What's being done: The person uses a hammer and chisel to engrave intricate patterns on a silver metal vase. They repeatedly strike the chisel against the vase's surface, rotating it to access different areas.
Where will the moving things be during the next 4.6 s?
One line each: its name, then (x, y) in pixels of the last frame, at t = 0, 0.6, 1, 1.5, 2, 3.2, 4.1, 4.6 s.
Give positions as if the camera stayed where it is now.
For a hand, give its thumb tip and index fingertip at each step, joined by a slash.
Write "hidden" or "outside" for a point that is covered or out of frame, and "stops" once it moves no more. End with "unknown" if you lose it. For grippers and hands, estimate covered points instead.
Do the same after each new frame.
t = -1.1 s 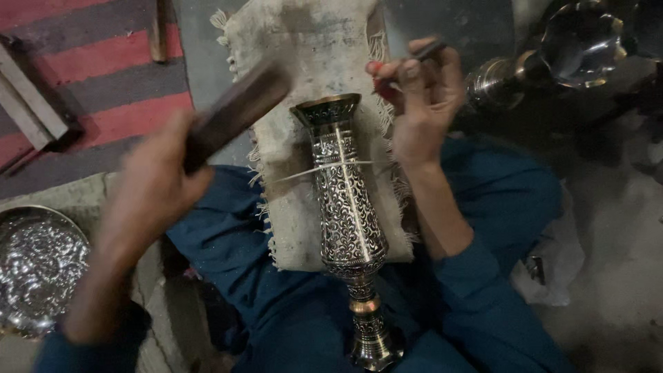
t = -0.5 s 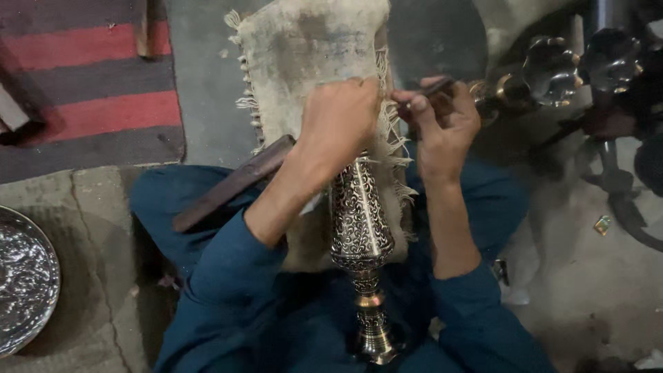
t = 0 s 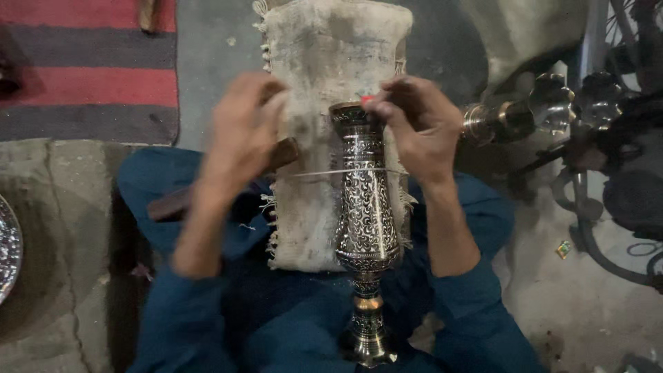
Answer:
dark wooden mallet stick: (223, 181) (265, 142) (275, 121) (280, 104) (279, 103) (271, 116) (227, 92) (271, 86)
small metal chisel: (392, 95) (376, 96) hidden hidden hidden (407, 83) hidden hidden
left hand: (280, 99)/(278, 89) (264, 173)/(250, 118) (253, 121)/(260, 86) (258, 113)/(266, 75) (258, 112)/(266, 66) (282, 133)/(237, 82) (232, 85)/(266, 47) (233, 85)/(271, 46)
right hand: (383, 102)/(387, 84) (366, 100)/(370, 86) (372, 102)/(374, 82) (372, 97)/(381, 86) (376, 97)/(379, 82) (394, 91)/(399, 75) (376, 97)/(387, 86) (371, 98)/(382, 93)

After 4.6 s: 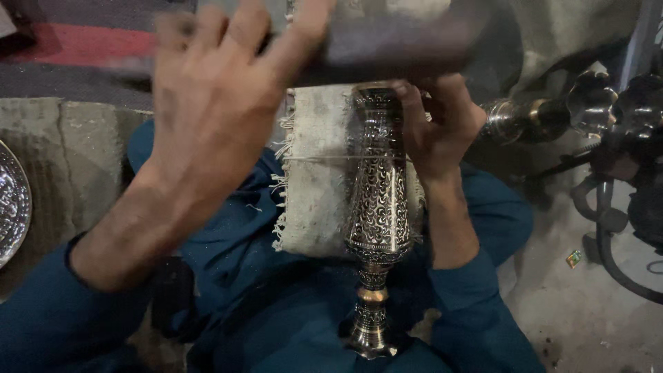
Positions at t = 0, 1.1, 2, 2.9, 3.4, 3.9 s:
dark wooden mallet stick: (300, 57) (270, 63) (246, 33) (265, 36) (298, 32) (290, 48)
left hand: (260, 53)/(304, 12) (267, 60)/(296, 26) (246, 27)/outside (262, 47)/(296, 10) (248, 37)/(294, 3) (256, 62)/outside
right hand: (400, 79)/(413, 75) (406, 79)/(415, 60) (399, 82)/(411, 71) (392, 87)/(404, 83) (389, 86)/(401, 91) (403, 85)/(414, 72)

